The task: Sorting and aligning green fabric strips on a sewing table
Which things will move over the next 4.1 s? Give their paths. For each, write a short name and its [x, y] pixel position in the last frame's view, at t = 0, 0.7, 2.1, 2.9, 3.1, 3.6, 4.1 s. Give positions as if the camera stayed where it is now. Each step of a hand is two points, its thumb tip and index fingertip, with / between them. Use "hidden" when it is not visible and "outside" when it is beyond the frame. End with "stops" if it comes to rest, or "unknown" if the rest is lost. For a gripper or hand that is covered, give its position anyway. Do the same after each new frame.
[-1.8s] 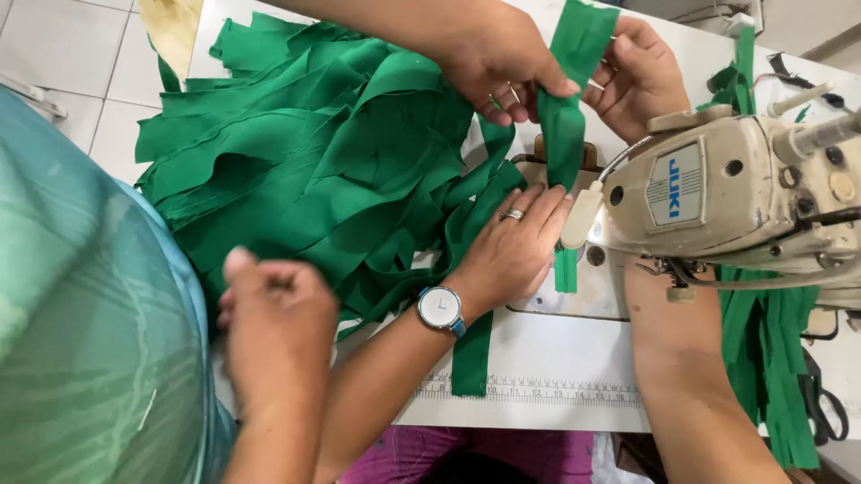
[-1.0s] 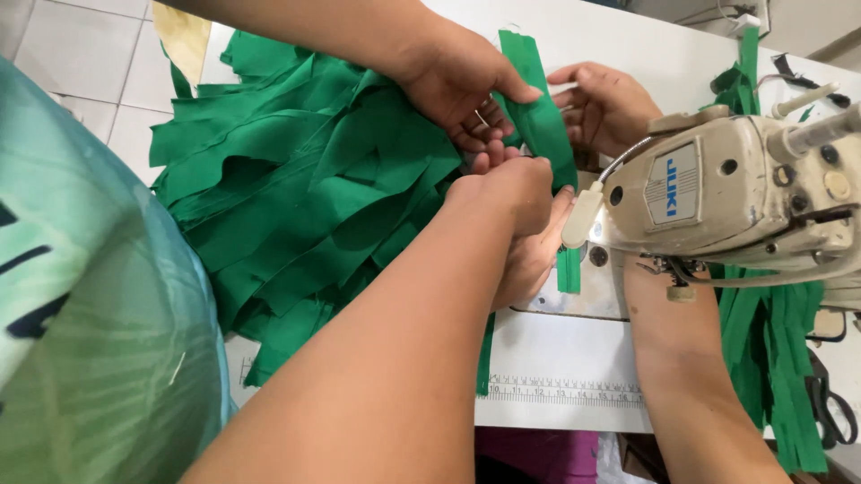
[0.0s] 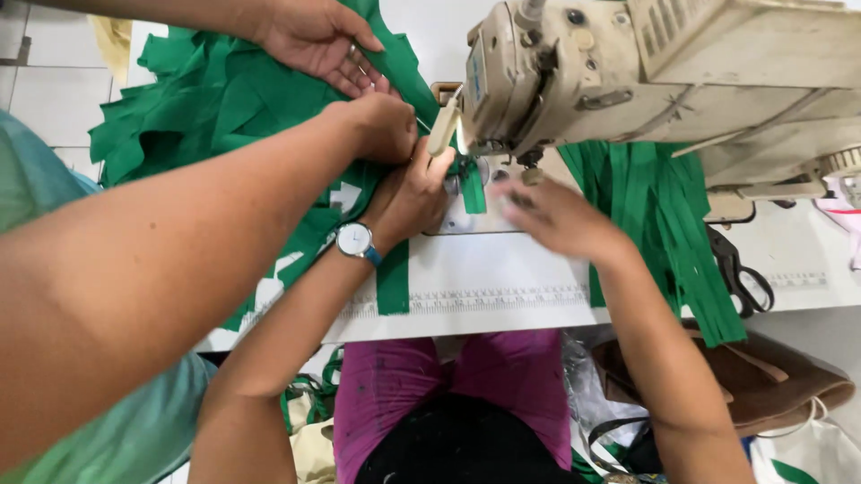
green fabric strip: [393, 272] [350, 255] hidden [457, 373] [508, 384] [479, 286] [468, 263]
left hand: [441, 184]/[450, 153] [423, 249]/[418, 244] [324, 264]/[323, 238] [437, 362]/[449, 351] [504, 389]/[502, 389] [462, 254]/[459, 247] [459, 230]/[449, 224]
right hand: [501, 211]/[492, 197] [680, 384]/[656, 355] [566, 394]/[544, 376] [537, 392]/[510, 340] [519, 374]/[496, 333] [492, 262]/[481, 240] [491, 236]/[471, 212]

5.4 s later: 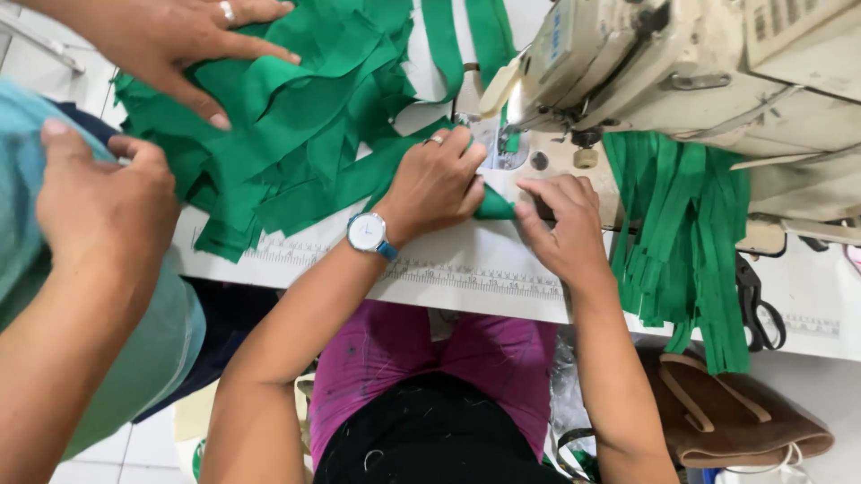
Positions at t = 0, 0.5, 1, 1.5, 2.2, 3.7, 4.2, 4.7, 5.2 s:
green fabric strip: [490, 204] [497, 210] [444, 207] [449, 205] [452, 197] [502, 233] [508, 252] stops
left hand: [485, 173]/[469, 168] [467, 226]/[471, 217] [514, 85]/[511, 54] [509, 67]/[507, 40] [434, 42]/outside [445, 77]/[474, 75] [387, 127]/[416, 147] [336, 174]/[364, 180] [318, 210]/[324, 203]
right hand: [517, 209]/[517, 183] [539, 197]/[528, 188] [517, 212]/[515, 209] [514, 208]/[513, 205] [519, 193]/[518, 191] [573, 205]/[559, 194] [579, 212]/[563, 205] [572, 213]/[554, 204] [562, 204]/[542, 195]

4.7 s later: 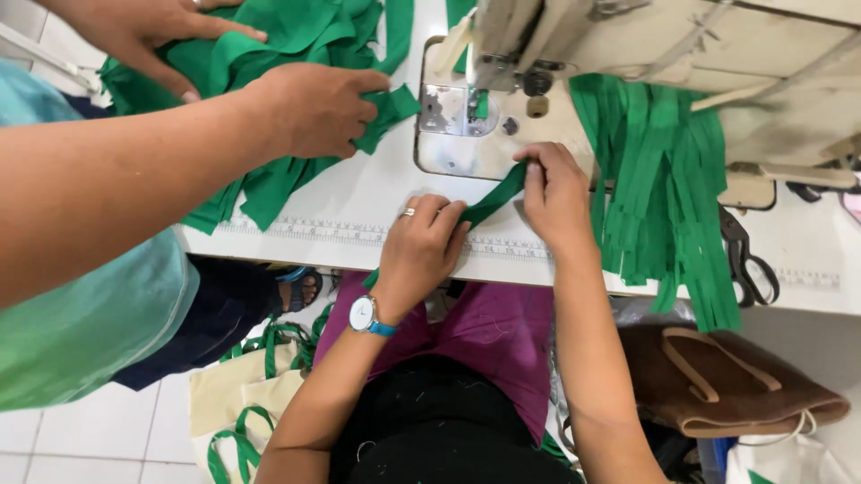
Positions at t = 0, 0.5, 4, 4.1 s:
green fabric strip: outside outside hidden [769, 267]
green fabric strip: [478, 211] [475, 208] [459, 215] [438, 251]
left hand: [301, 141]/[331, 149] [281, 172]/[287, 166] [450, 205]/[455, 185] [449, 211]/[462, 175]

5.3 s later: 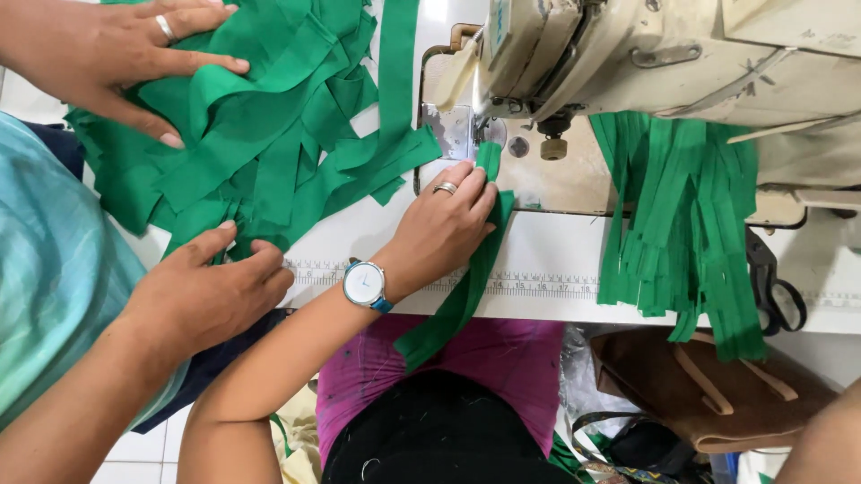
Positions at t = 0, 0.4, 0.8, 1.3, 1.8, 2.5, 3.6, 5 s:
green fabric strip: hidden hidden hidden [667, 281] [595, 245] [542, 325] [467, 284] [515, 220]
green fabric strip: [474, 276] [486, 265] [488, 258] [489, 243] [488, 262] [529, 297] stops
left hand: [492, 225]/[497, 183] [508, 211]/[515, 169] [500, 188]/[497, 162] [487, 193]/[487, 157] [515, 192]/[523, 180] [528, 368]/[522, 329] [349, 274]/[349, 286] [503, 303]/[505, 281]

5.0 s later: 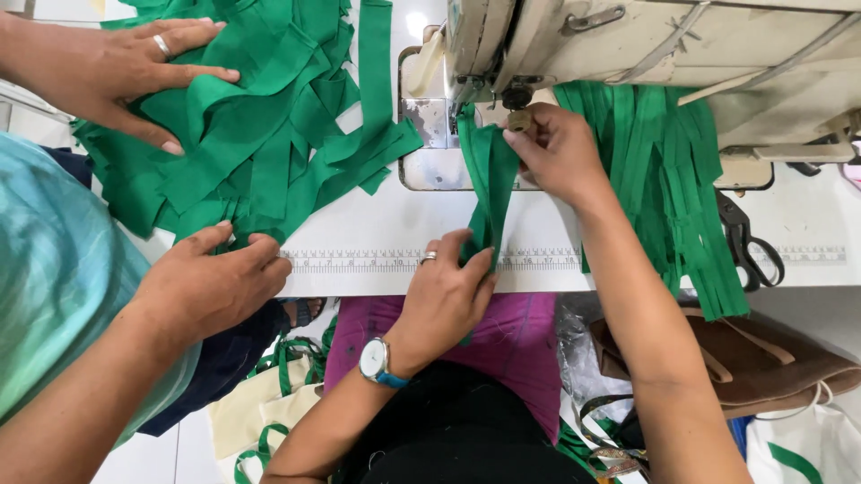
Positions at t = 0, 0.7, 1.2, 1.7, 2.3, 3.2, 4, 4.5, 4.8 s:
green fabric strip: [498, 195] [493, 234] [476, 232] [489, 224] [490, 232] [490, 226] stops
left hand: [492, 273]/[492, 252] [480, 310]/[479, 312] [446, 309]/[447, 311] [483, 325]/[483, 325] [482, 325]/[483, 330] [422, 228]/[407, 242] stops
right hand: [507, 136]/[511, 138] [498, 136]/[497, 133] [501, 134]/[499, 132] [485, 129]/[491, 132] [486, 131]/[490, 133] [493, 130]/[500, 126] stops

